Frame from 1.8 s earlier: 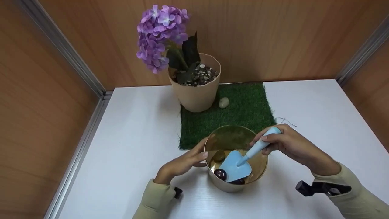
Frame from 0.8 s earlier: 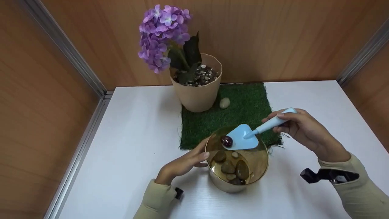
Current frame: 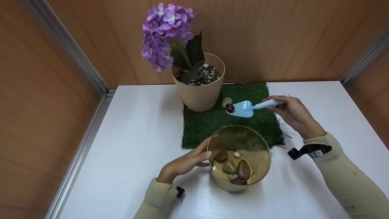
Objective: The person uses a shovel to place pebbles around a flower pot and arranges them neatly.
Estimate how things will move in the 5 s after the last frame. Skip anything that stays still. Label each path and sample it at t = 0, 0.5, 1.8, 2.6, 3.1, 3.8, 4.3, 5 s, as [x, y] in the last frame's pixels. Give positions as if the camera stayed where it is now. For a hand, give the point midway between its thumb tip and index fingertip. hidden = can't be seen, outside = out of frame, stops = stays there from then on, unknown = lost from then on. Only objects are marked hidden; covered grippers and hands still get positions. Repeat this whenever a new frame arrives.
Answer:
light blue toy shovel: [253, 108] [239, 110] [264, 116] [245, 145] [241, 159] [242, 170] stops
small glossy dark red pebble: [230, 108] [220, 108] [217, 113] stops
right hand: [268, 97] [250, 104] [287, 105] [257, 138] [244, 156] [240, 170] [238, 167] [237, 163]

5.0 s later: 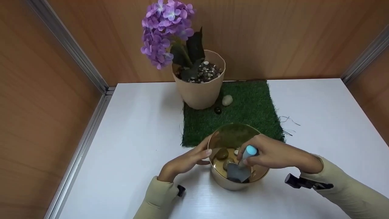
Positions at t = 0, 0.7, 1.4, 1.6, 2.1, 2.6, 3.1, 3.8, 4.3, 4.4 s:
light blue toy shovel: [242, 165] [241, 164] [241, 164] [241, 163] [244, 161] [245, 160] stops
large dark brown pebble: [235, 181] [234, 180] [230, 177] [230, 177] [230, 175] stops
right hand: [237, 161] [238, 157] [240, 153] [243, 151] [249, 147] [253, 144] [255, 141] stops

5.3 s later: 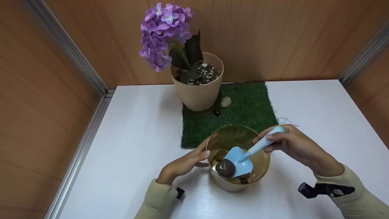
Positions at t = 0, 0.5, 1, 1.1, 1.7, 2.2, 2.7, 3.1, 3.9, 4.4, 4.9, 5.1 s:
light blue toy shovel: [245, 156] [248, 151] [252, 139] [253, 136] [257, 118] [257, 110] [251, 109] [246, 110] [232, 115] [228, 115] stops
large dark brown pebble: [226, 168] [228, 160] [231, 148] [231, 144] [234, 125] [235, 114] [230, 112] [226, 112] [214, 117] [211, 118] [210, 118] [208, 117]
right hand: [259, 137] [263, 133] [269, 123] [270, 120] [277, 103] [275, 96] [266, 96] [259, 99] [242, 105] [237, 106] stops

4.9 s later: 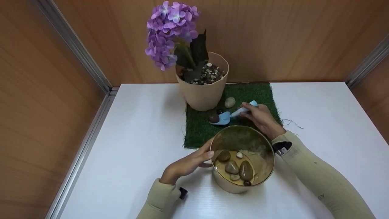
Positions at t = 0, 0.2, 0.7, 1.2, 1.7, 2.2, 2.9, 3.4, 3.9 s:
light blue toy shovel: [232, 116] [232, 115] [242, 116] [258, 113] [262, 115] [266, 120] [257, 135] [247, 146] [244, 148]
right hand: [240, 105] [241, 104] [252, 105] [274, 103] [283, 106] [289, 110] [276, 124] [256, 139] [246, 146]

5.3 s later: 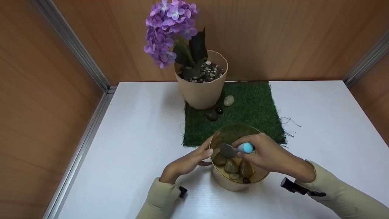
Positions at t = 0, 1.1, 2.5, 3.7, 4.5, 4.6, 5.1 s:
light blue toy shovel: [237, 149] [236, 164] [238, 165] [247, 162] [249, 160] stops
rounded olive-brown pebble: [219, 159] hidden hidden [231, 176] [231, 174] stops
right hand: [231, 151] [230, 161] [238, 157] [256, 144] [261, 141] stops

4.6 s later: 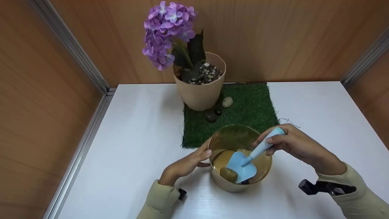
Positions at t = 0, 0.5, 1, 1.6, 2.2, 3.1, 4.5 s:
light blue toy shovel: [247, 161] [245, 159] [245, 158] [246, 157] [246, 154] [254, 135] [258, 107]
rounded olive-brown pebble: [229, 175] [226, 173] [225, 171] [225, 170] [226, 166] [231, 143] [238, 107]
right hand: [259, 141] [258, 142] [260, 139] [261, 138] [262, 136] [274, 121] [278, 97]

